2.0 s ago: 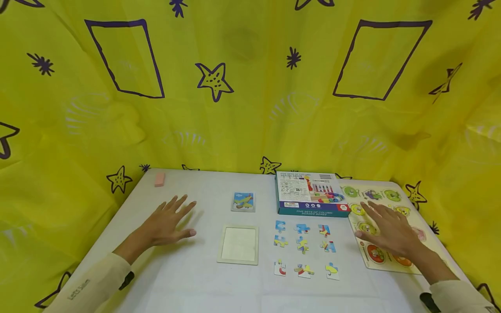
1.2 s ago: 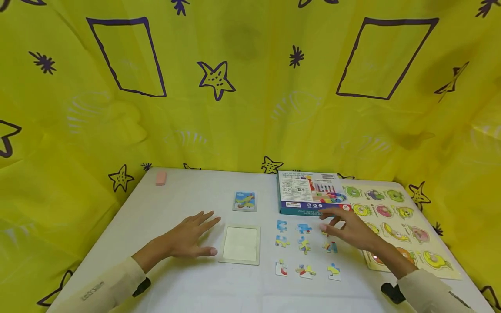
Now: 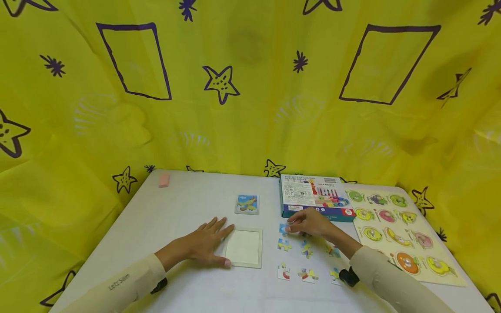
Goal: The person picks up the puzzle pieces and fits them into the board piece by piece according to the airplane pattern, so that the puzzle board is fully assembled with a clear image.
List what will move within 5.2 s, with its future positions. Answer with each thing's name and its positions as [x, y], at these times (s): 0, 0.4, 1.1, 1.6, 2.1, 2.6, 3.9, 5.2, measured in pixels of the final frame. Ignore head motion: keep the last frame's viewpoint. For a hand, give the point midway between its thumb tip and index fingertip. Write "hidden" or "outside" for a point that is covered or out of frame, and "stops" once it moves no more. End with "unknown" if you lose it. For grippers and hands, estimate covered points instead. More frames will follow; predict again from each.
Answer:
blue sky corner puzzle piece: [283, 230] [283, 229] [284, 230] [285, 231] [283, 232] [283, 232] [267, 230] [243, 236]
right hand: [290, 227] [288, 229] [288, 232] [288, 233] [287, 234] [288, 234] [270, 230] [247, 238]

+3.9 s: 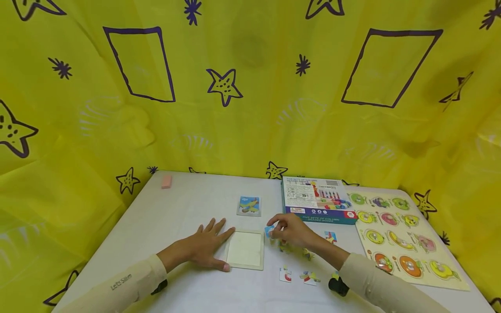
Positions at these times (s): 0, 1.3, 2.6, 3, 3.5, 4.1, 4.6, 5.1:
blue sky corner puzzle piece: [269, 231] [245, 238] [236, 237] stops
right hand: [272, 232] [249, 240] [243, 239] [243, 239] [243, 239] [244, 238] [252, 234] [282, 227]

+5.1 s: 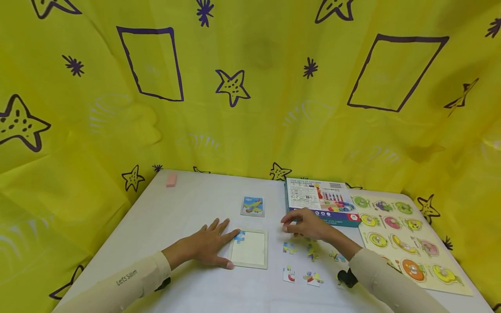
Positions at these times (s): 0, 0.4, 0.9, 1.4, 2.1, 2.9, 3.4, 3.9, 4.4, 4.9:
blue sky edge puzzle piece: [312, 235] [312, 235] [310, 236] [312, 236] [311, 235] [312, 233] [306, 227] [291, 230] [279, 235] [268, 238]
right hand: [286, 227] [307, 229] [315, 237] [316, 238] [317, 238] [315, 238] [309, 229] [295, 230] [282, 237] [273, 240]

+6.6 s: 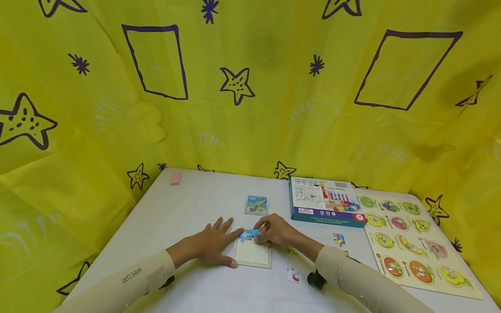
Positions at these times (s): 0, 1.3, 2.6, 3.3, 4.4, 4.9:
right hand: [258, 236] [259, 238] [260, 238] [260, 239] [288, 231] [323, 230]

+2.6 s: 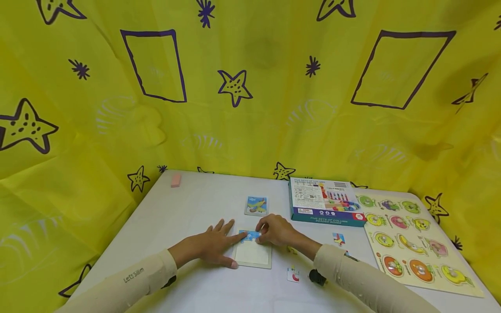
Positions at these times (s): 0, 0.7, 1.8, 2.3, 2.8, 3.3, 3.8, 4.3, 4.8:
blue and red corner puzzle piece: [339, 238] [339, 238] [339, 238] [339, 238] [338, 238] [339, 238] [338, 234] [328, 231] [305, 231]
right hand: [259, 238] [260, 239] [287, 231] [322, 230] [340, 239] [343, 240] [341, 238] [327, 231] [307, 230]

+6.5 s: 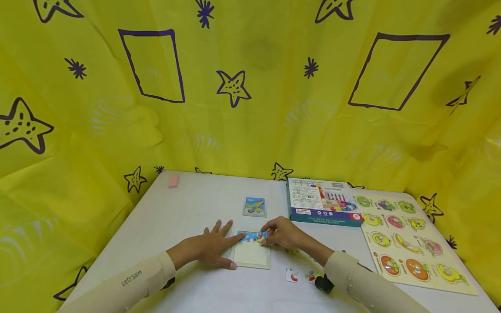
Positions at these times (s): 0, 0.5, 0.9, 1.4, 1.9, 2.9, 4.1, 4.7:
right hand: [265, 239] [265, 239] [266, 240] [268, 241] [268, 240] [293, 245] [297, 251] [295, 251]

